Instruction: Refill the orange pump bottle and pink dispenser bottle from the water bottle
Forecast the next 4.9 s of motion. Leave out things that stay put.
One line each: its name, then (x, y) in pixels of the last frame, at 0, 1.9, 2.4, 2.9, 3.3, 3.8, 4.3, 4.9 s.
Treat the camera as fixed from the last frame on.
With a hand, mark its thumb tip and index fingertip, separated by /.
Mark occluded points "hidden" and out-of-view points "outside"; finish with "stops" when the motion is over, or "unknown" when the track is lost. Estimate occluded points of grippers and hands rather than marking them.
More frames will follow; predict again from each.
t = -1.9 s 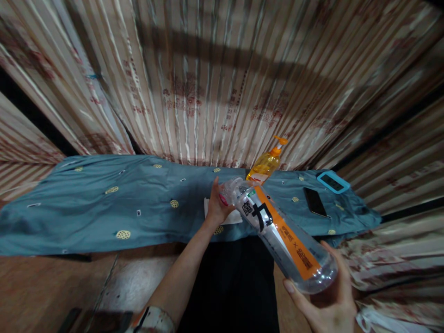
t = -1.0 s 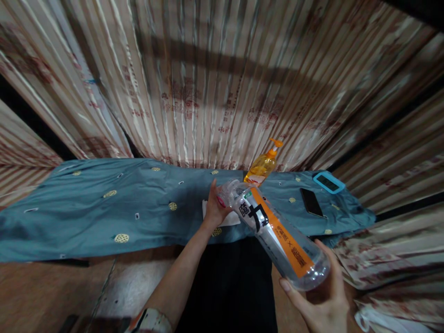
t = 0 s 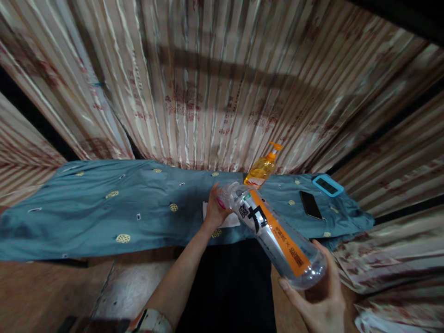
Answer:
right hand: (278, 274)/(312, 244) (280, 275)/(315, 243) (283, 275)/(315, 244) (285, 269)/(316, 243) stops

